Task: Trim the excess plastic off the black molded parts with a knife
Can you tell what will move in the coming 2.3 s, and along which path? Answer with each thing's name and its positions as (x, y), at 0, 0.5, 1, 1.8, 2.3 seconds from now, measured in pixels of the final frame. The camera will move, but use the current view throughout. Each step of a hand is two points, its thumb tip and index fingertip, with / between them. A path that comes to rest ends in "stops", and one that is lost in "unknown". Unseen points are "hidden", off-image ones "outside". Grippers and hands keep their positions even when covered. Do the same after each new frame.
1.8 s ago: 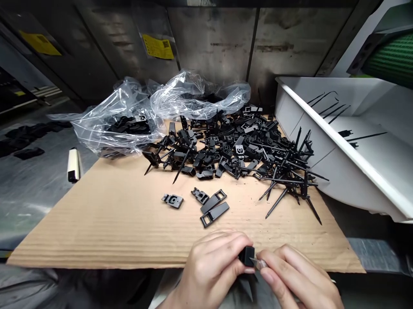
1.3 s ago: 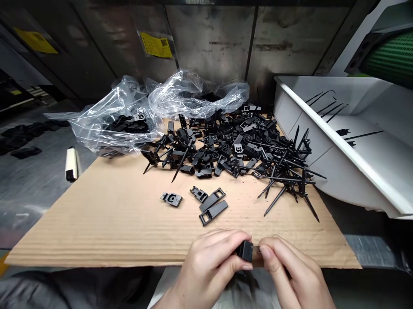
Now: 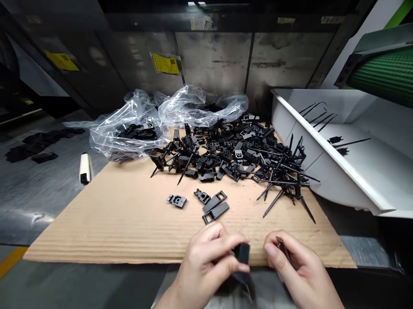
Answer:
small metal knife blade: (281, 251) (262, 244) (255, 245) (257, 250) (258, 254)
black molded plastic clip: (242, 253) (241, 241) (239, 243) (243, 254) (244, 254)
left hand: (255, 271)/(254, 249) (243, 249)/(250, 241) (241, 247)/(249, 248) (243, 252)/(256, 251) (234, 254)/(249, 249)
right hand: (266, 245)/(265, 255) (267, 255)/(259, 248) (261, 259)/(250, 245) unknown

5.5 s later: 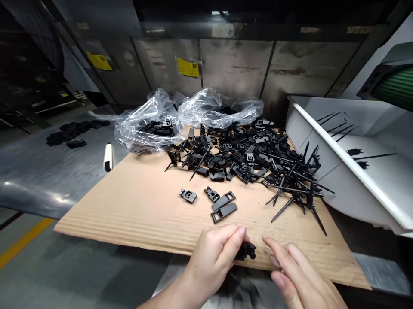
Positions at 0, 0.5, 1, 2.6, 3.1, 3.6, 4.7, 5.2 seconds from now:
small metal knife blade: hidden (266, 247) (266, 265) hidden (294, 260) (263, 253) (277, 241) (264, 246)
black molded plastic clip: (246, 251) (249, 256) (252, 259) hidden hidden hidden hidden hidden
black molded plastic clip: (188, 196) (188, 196) (188, 196) (255, 250) (263, 253) (249, 242) (250, 248) (251, 247)
left hand: (245, 229)/(250, 254) (246, 232)/(247, 261) (247, 235)/(247, 266) (249, 256)/(254, 226) (272, 259)/(271, 249) (254, 246)/(262, 240) (257, 257)/(263, 248) (250, 250)/(262, 240)

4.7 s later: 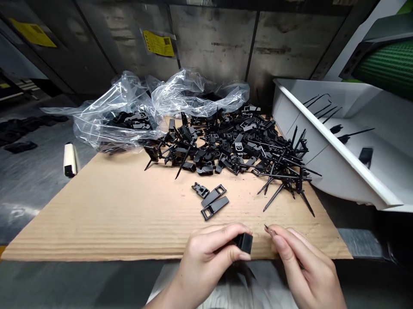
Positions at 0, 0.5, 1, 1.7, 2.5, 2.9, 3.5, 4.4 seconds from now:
small metal knife blade: (270, 231) (257, 239) (279, 250) (262, 240) (258, 259) (259, 255) (261, 250) (269, 258)
black molded plastic clip: (243, 243) (245, 242) (255, 251) (245, 236) (247, 250) (244, 244) (246, 246) (249, 252)
left hand: (251, 252)/(256, 243) (243, 246)/(255, 234) (260, 256)/(262, 246) (246, 243)/(257, 233) (249, 252)/(262, 245) (252, 253)/(257, 244) (253, 253)/(256, 256) (251, 258)/(262, 245)
right hand: (278, 245)/(267, 235) (263, 240)/(255, 250) (257, 250)/(263, 258) (270, 252)/(260, 239) (260, 270)/(249, 268) unknown

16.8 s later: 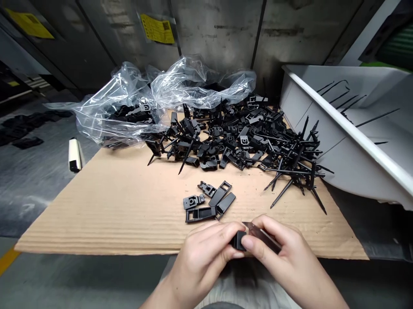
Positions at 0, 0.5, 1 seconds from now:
small metal knife blade: (261, 236) (258, 244) hidden
right hand: (244, 236)/(252, 249) (265, 247)/(260, 260) (265, 252)/(268, 275)

